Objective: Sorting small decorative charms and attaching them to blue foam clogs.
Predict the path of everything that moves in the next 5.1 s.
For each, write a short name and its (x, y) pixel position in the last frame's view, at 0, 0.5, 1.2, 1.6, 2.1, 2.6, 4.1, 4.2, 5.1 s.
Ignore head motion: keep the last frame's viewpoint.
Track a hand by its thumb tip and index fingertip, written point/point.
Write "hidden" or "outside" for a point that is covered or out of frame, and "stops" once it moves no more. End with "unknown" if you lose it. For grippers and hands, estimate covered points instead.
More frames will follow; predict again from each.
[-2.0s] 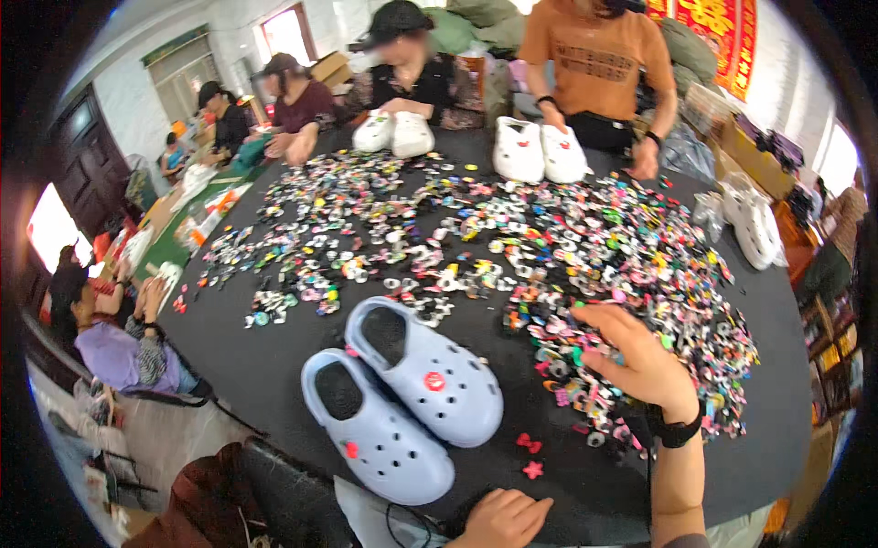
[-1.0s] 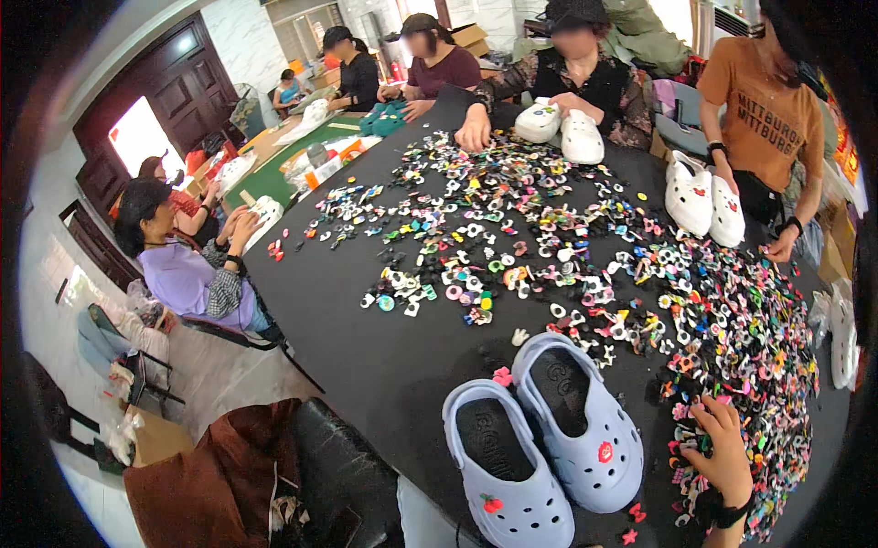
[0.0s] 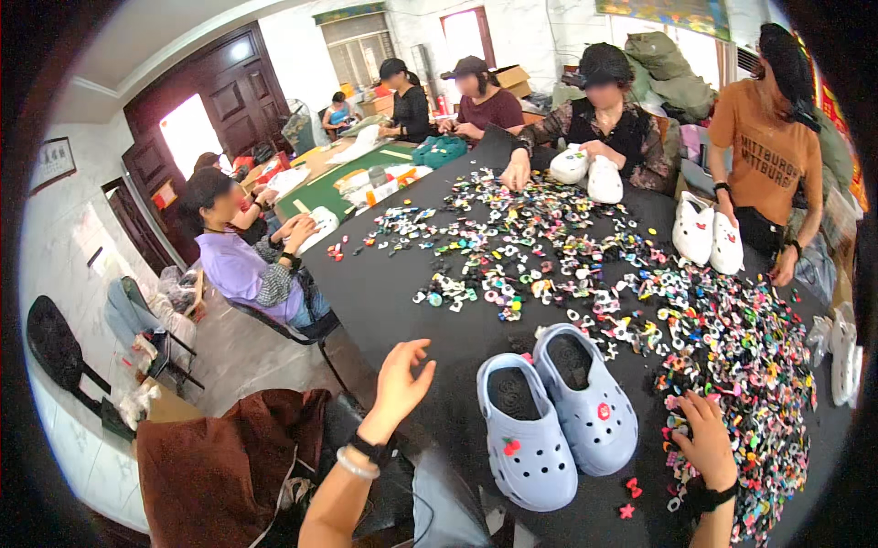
left hand: (431, 366)/(427, 345) (442, 351)/(439, 347) (449, 350)/(445, 347) (450, 349)/(445, 346) (432, 353)/(430, 347) (420, 355)/(419, 350) stops
right hand: (678, 440)/(684, 401) (685, 448)/(687, 401) (656, 392)/(657, 370) (633, 353)/(614, 324) (606, 343)/(599, 329) (617, 315)/(609, 297) (582, 277)/(560, 275) (592, 255)/(575, 251) (582, 250)/(564, 240)

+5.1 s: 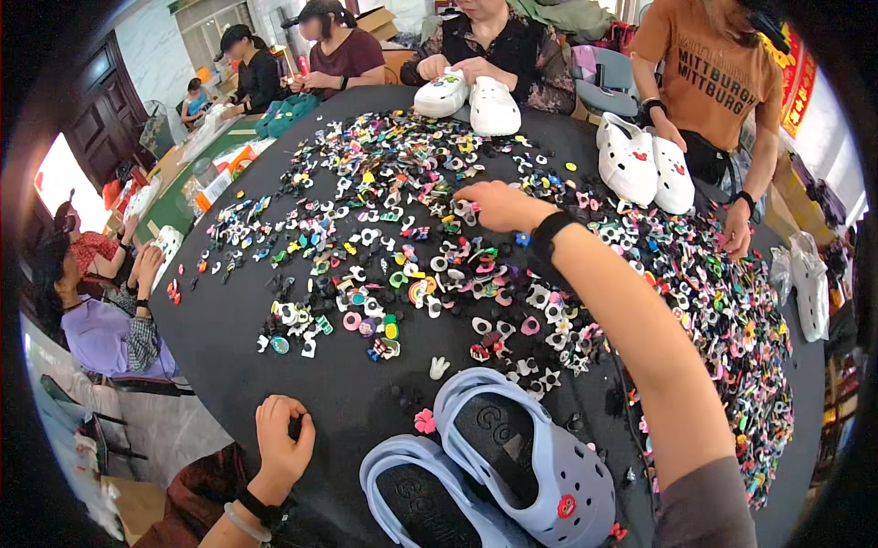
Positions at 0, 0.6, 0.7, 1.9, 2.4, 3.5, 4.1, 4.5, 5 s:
right hand: (487, 210)/(458, 199) (507, 245)/(478, 260) (531, 237)/(517, 250) (512, 219)/(506, 206) (570, 217)/(534, 218) (601, 227)/(581, 213) (629, 293)/(604, 298) (600, 230)/(585, 231) (610, 271)/(579, 280)

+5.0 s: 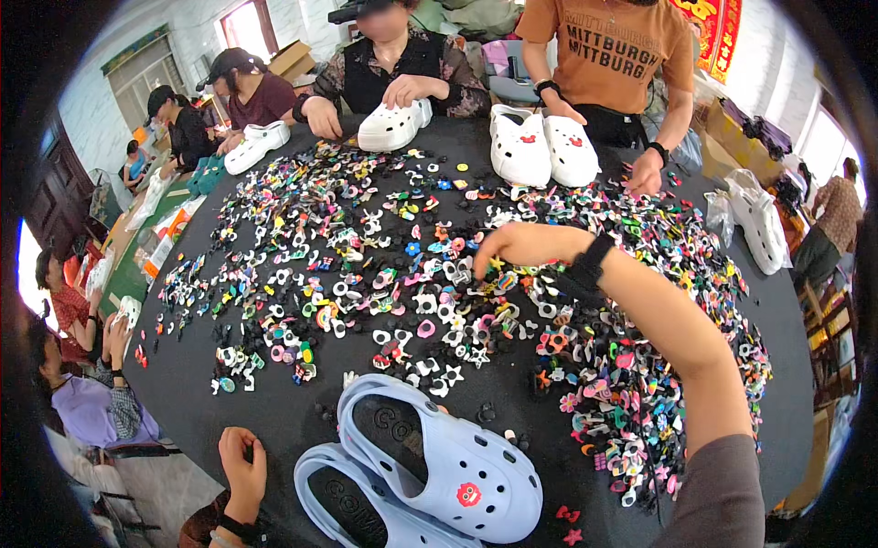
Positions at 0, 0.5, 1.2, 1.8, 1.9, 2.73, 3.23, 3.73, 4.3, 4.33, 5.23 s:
red charm: hidden hidden hidden hidden hidden hidden hidden (541, 255) (596, 374) (600, 381) (601, 427)
left hand: (255, 445)/(250, 444) (255, 444)/(250, 444) (250, 442)/(246, 441) (249, 442)/(246, 440) (247, 440)/(244, 438) (249, 438)/(246, 438) (247, 437)/(243, 439) (251, 435)/(249, 437) (251, 427)/(247, 428) stops
right hand: (508, 260)/(478, 275) (555, 284)/(545, 296) (568, 247)/(532, 236) (536, 237)/(505, 212) (545, 241)/(510, 221) (640, 298)/(627, 309) (566, 253)/(561, 253) (543, 254)/(542, 250) (623, 375)/(613, 366) (625, 386)/(617, 376) (623, 430)/(603, 409)

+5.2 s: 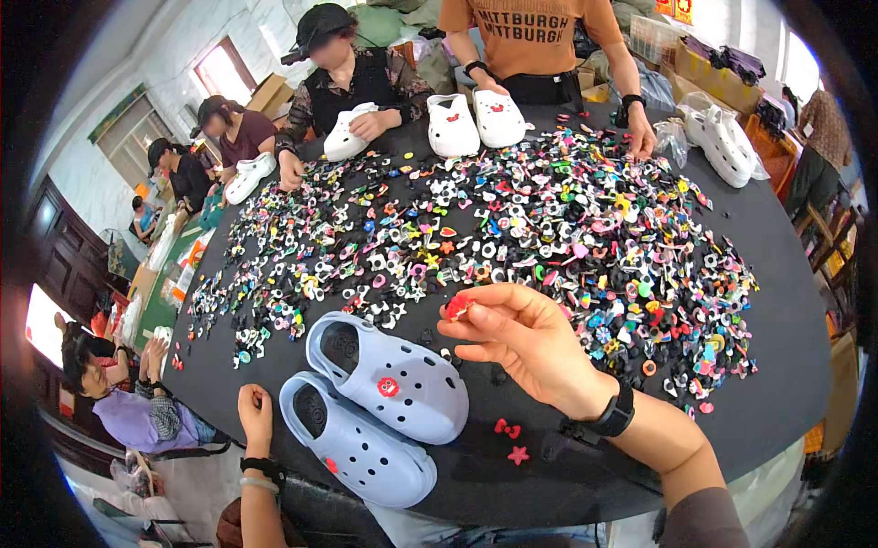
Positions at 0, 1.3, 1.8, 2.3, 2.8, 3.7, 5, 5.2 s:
red and white charm: hidden hidden hidden hidden (522, 176) (475, 215) hidden hidden
right hand: (480, 310)/(457, 292) (481, 314)/(463, 302) (475, 317)/(473, 307) (476, 324)/(461, 312) (526, 182)/(520, 174) (485, 216)/(467, 207) (511, 252)/(492, 254) (517, 274)/(500, 283)

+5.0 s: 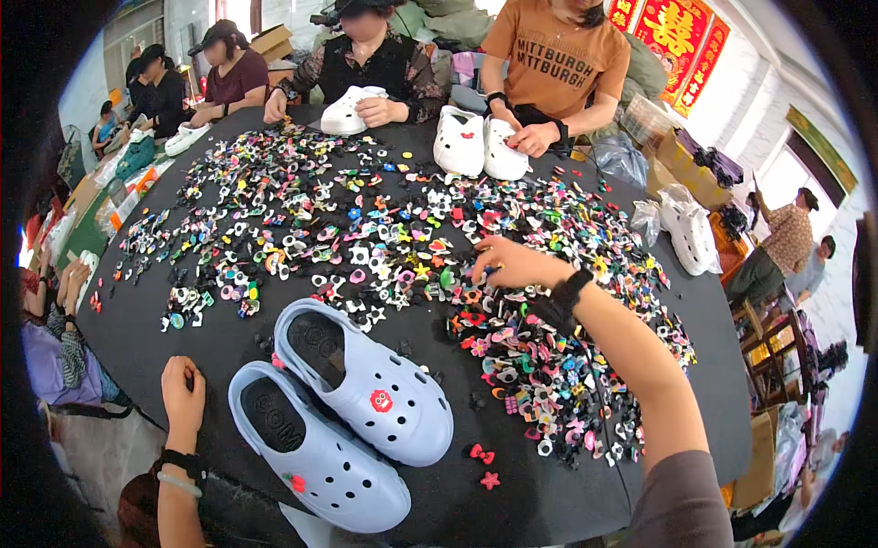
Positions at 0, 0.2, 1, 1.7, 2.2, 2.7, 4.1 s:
right hand: (493, 281)/(475, 278) (503, 304)/(486, 309) (499, 295)/(477, 299) (486, 297)/(458, 289) (482, 316)/(454, 305) (490, 273)/(478, 266) (475, 350)/(463, 319)

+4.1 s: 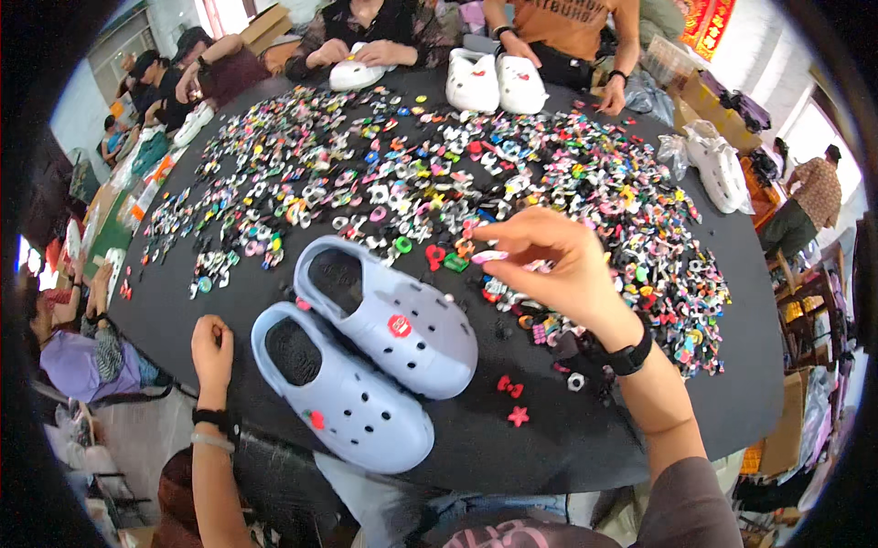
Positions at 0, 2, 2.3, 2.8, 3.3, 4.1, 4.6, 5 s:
pink and white cupcake charm: (488, 256) (358, 391) (365, 391) (360, 399) (361, 397) (365, 396) (360, 391) (355, 413)
left hand: (223, 330)/(220, 329) (349, 359)/(320, 380) (359, 379)/(336, 386) (359, 399)/(351, 382) (356, 406)/(346, 392) (360, 400)/(352, 383) (354, 393)/(353, 377) (294, 399)/(285, 378)
right hand: (494, 270)/(479, 237) (363, 401)/(363, 385) (369, 396)/(365, 380) (400, 435)/(373, 421) (407, 439)/(366, 413) (412, 437)/(373, 408) (422, 452)/(384, 427) outside

